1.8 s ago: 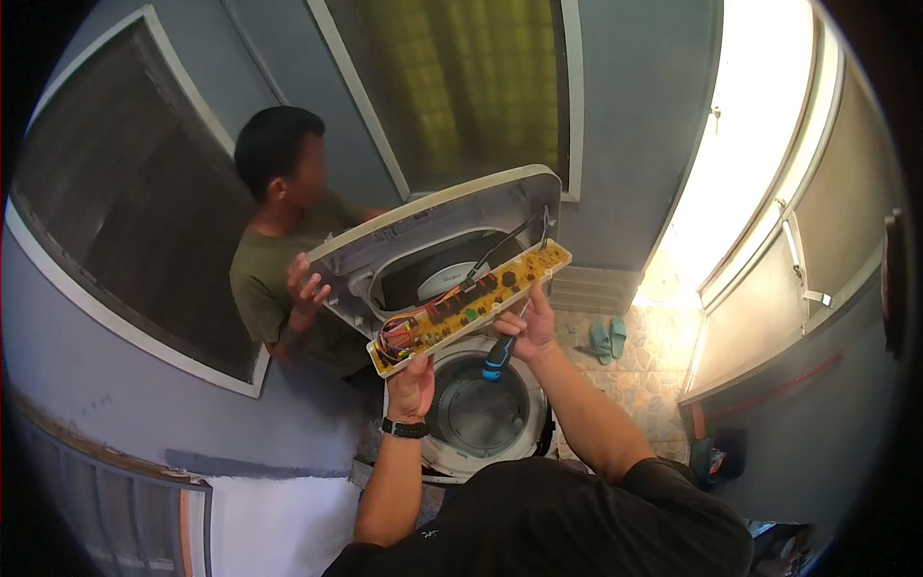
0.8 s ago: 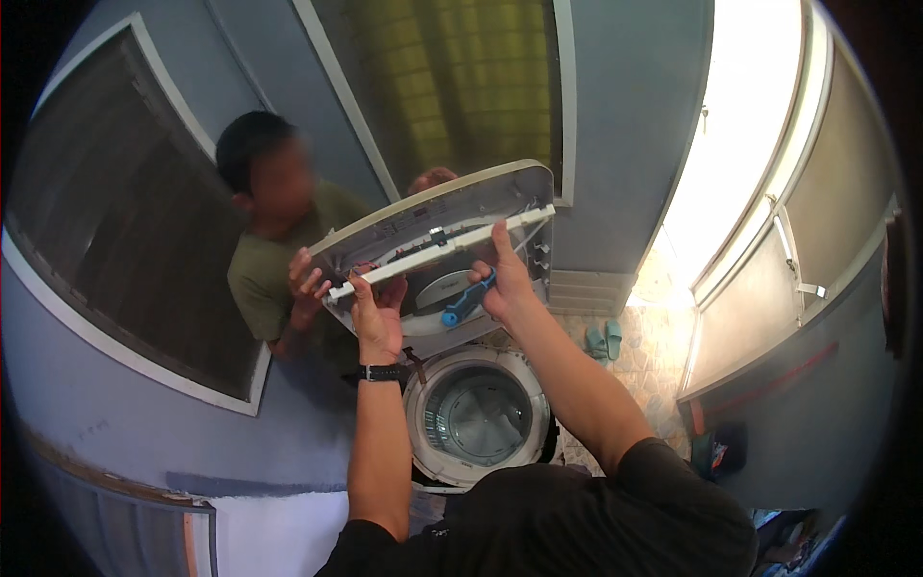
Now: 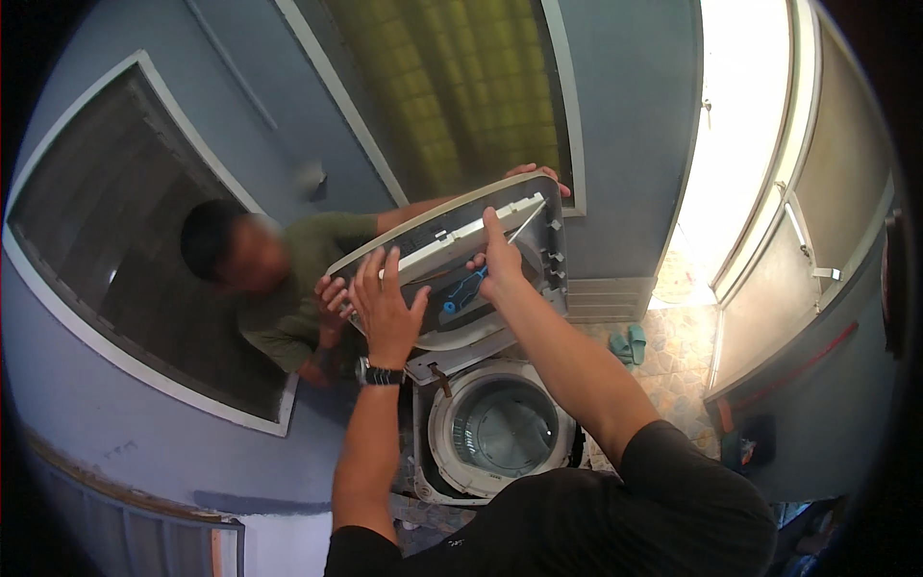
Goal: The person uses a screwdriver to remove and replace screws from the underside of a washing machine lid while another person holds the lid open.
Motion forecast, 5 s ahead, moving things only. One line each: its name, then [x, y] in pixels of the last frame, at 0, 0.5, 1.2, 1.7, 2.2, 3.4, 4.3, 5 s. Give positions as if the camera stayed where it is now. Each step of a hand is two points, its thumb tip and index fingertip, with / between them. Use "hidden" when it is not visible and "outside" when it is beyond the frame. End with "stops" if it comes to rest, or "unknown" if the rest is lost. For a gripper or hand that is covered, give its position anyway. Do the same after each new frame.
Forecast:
circuit board in long white housing: [448, 245] [468, 271] [447, 242] [452, 235] [442, 245] [443, 242] stops
screwdriver with blue and black handle: [482, 274] [503, 314] [481, 273] [487, 267] [485, 273] [488, 262] [493, 236] [512, 236]
left hand: [424, 293]/[393, 254] [427, 301]/[402, 233] [407, 269]/[389, 226] [403, 267]/[389, 228] [403, 277]/[388, 228] [420, 275]/[394, 229] [410, 268]/[390, 228] [410, 271]/[397, 243]
right hand: [490, 210]/[486, 232] [525, 251]/[510, 264] [484, 208]/[480, 234] [473, 204]/[479, 233] [472, 208]/[473, 238] [473, 210]/[485, 231] [469, 247]/[495, 232] [483, 247]/[524, 221]

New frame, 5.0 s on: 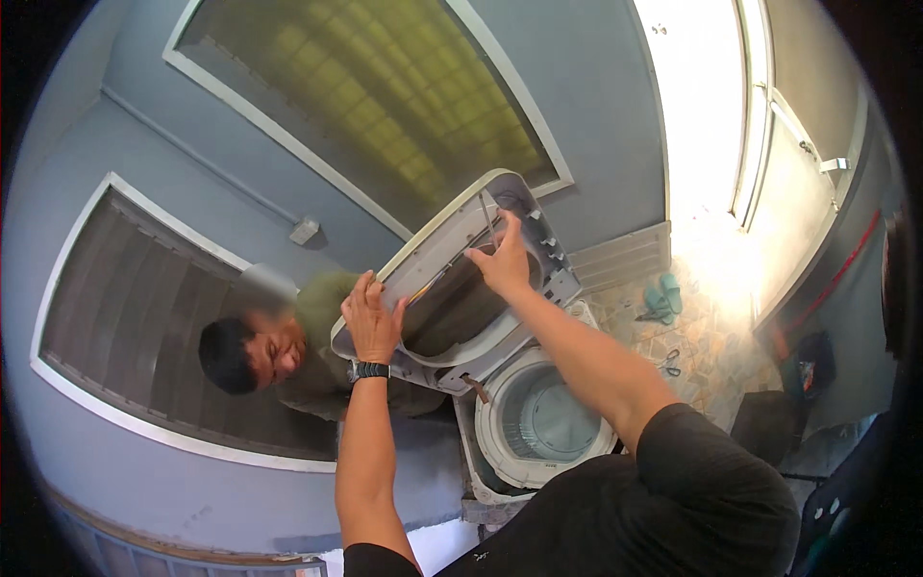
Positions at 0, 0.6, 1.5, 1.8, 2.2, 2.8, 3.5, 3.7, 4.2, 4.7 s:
circuit board in long white housing: [430, 257] [432, 258] [419, 270] [424, 267] [433, 277] [460, 301] [457, 287] [452, 279] [451, 281] [458, 286]
screwdriver with blue and black handle: [492, 235] [497, 229] [490, 247] [501, 246] [513, 260] [534, 288] [531, 266] [520, 245] [526, 240] [527, 236]
left hand: [405, 299]/[382, 278] [412, 303]/[395, 296] [393, 324]/[365, 324] [385, 325]/[388, 326] [369, 328]/[385, 323] [382, 359]/[395, 331] [367, 353]/[384, 322] [365, 342]/[387, 316] [370, 339]/[398, 317] [376, 347]/[410, 328]
right hand: [468, 255]/[500, 216] [475, 248]/[503, 212] [453, 214]/[502, 203] [464, 210]/[506, 209] [486, 211]/[518, 214] [539, 238]/[528, 244] [499, 245]/[502, 234] [493, 231]/[498, 220] [493, 214]/[510, 212] [500, 214]/[516, 211]

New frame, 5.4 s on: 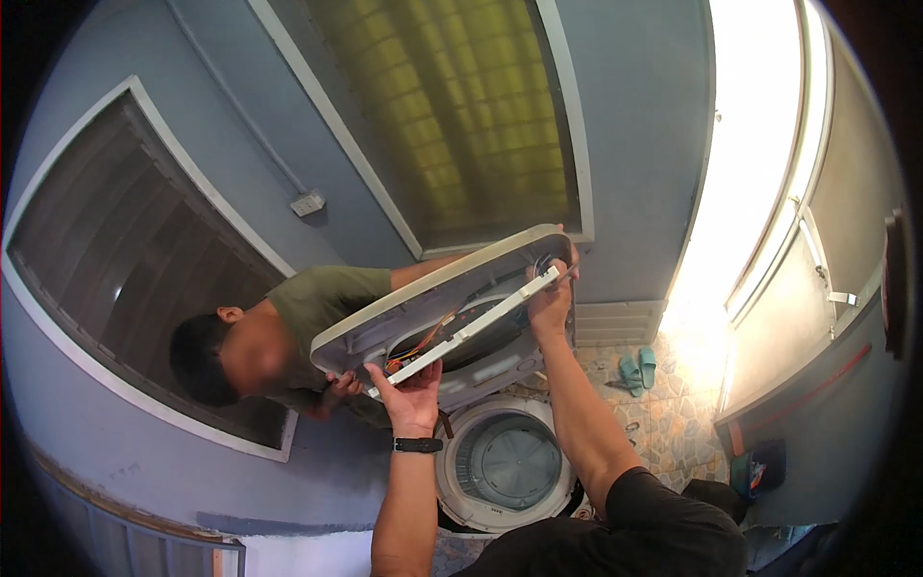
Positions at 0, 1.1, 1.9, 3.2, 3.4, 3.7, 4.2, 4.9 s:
circuit board in long white housing: [464, 329] [456, 315] [455, 317] [438, 296] [438, 293] [438, 291] [443, 284] [454, 278]
screwdriver with blue and black handle: [539, 296] [556, 269] [548, 306] [535, 284] [529, 284] [522, 278] [516, 280] [476, 290]
left hand: [363, 366]/[401, 353] [360, 355]/[395, 350] [358, 347]/[388, 343] [355, 325]/[378, 329] [361, 320]/[375, 338] [387, 328]/[340, 328] [418, 310]/[396, 268] [421, 309]/[398, 277]
right hand: [530, 272]/[541, 263] [533, 258]/[548, 244] [525, 282]/[535, 259] [501, 248]/[529, 250] [498, 245]/[530, 249] [498, 241]/[536, 246] [502, 241]/[533, 243] [441, 293]/[495, 273]

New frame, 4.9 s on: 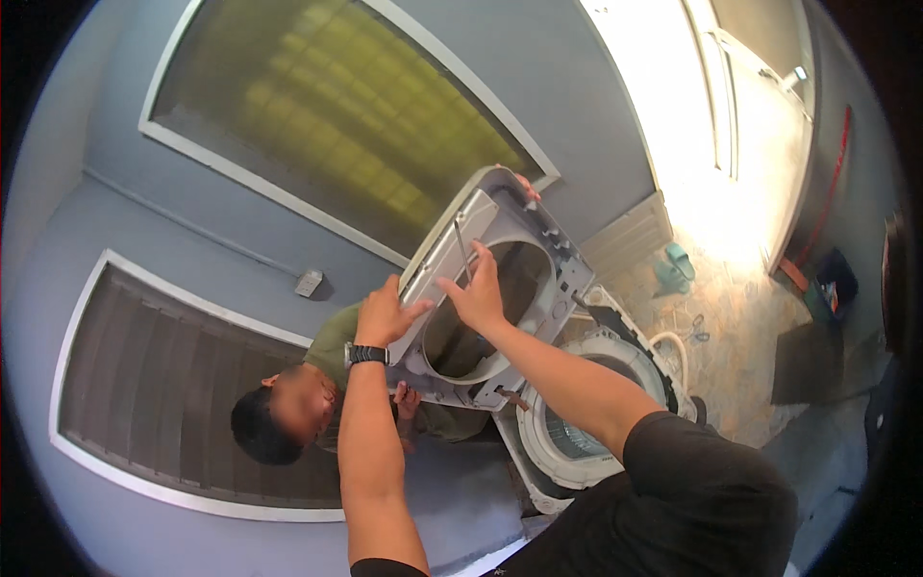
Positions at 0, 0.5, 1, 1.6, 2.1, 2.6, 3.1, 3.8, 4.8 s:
circuit board in long white housing: [444, 264] [440, 262] [433, 262] [435, 262] [432, 264] [429, 264] [426, 265] [417, 277] [443, 267]
screwdriver with blue and black handle: [467, 264] [537, 312] [535, 317] [495, 229] [496, 235] [492, 240] [494, 234] [467, 255] [605, 330]
left hand: [431, 304]/[400, 289] [430, 299]/[396, 280] [428, 295]/[396, 286] [428, 306]/[402, 287] [429, 300]/[400, 286] [423, 298]/[400, 281] [423, 295]/[399, 277] [428, 294]/[407, 268] [435, 298]/[408, 276]
right hand: [440, 282]/[476, 241] [519, 336]/[530, 315] [515, 340]/[524, 325] [464, 245]/[488, 235] [462, 247]/[481, 238] [465, 247]/[478, 241] [464, 242]/[477, 242] [438, 283]/[476, 235] [611, 334]/[611, 332]

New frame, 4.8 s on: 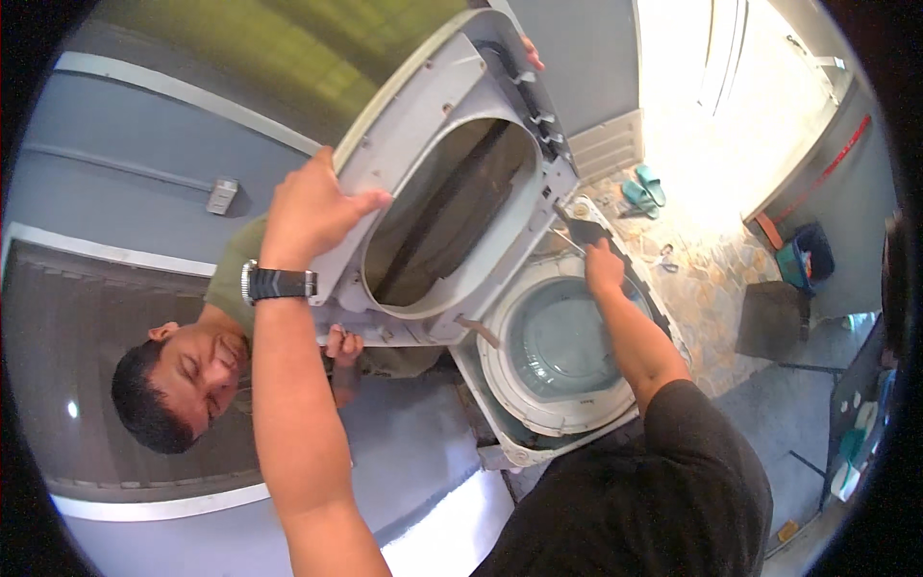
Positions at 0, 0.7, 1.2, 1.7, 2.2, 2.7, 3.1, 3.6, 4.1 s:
screwdriver with blue and black handle: [583, 250] [550, 213] [420, 145] [446, 120] [447, 107] [478, 172] [465, 165] [463, 164] [462, 159]
left hand: [380, 197]/[340, 166] [388, 189]/[343, 168] [396, 178]/[351, 169] [388, 153]/[354, 164] [388, 150]/[358, 159] stops
right hand: [591, 255]/[589, 253] [522, 214]/[524, 207] [390, 144]/[397, 138] [392, 140]/[407, 140] [398, 135]/[415, 131] [481, 184]/[487, 176] [468, 174]/[472, 166] [468, 181]/[473, 162] [473, 178]/[463, 150]

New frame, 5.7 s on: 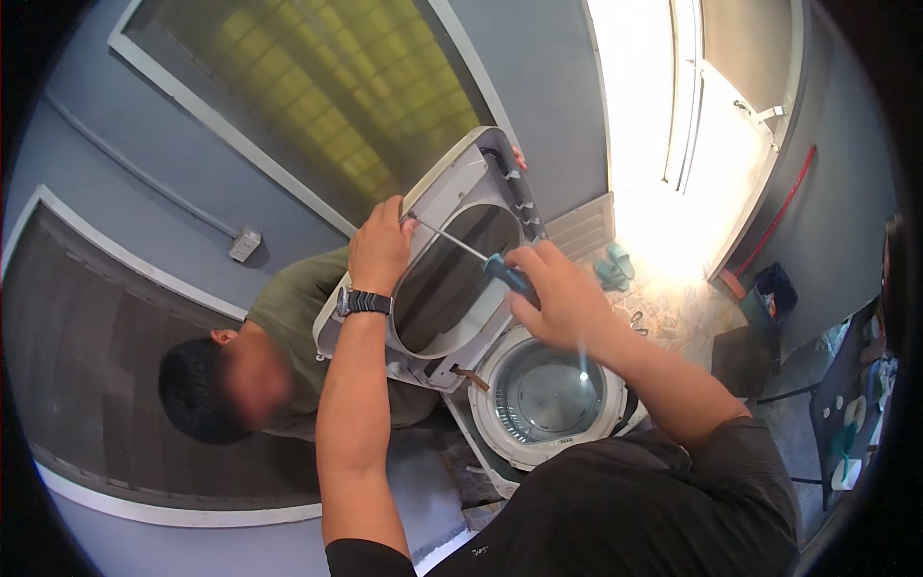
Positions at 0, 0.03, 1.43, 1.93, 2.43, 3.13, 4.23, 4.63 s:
screwdriver with blue and black handle: [483, 260] [484, 257] [481, 251] [486, 241] [480, 248] [478, 250] [661, 276] [691, 371]
left hand: [413, 222]/[397, 199] [413, 222]/[397, 200] [419, 224]/[401, 204] [416, 223]/[398, 206] [421, 230]/[398, 205] [423, 238]/[394, 208] [515, 307]/[515, 298] [554, 326]/[552, 322]
right hand: [506, 286]/[509, 248] [507, 286]/[512, 249] [517, 285]/[515, 254] [519, 272]/[519, 239] [516, 280]/[514, 248] [514, 278]/[507, 262] [676, 310]/[669, 283] [700, 393]/[699, 371]

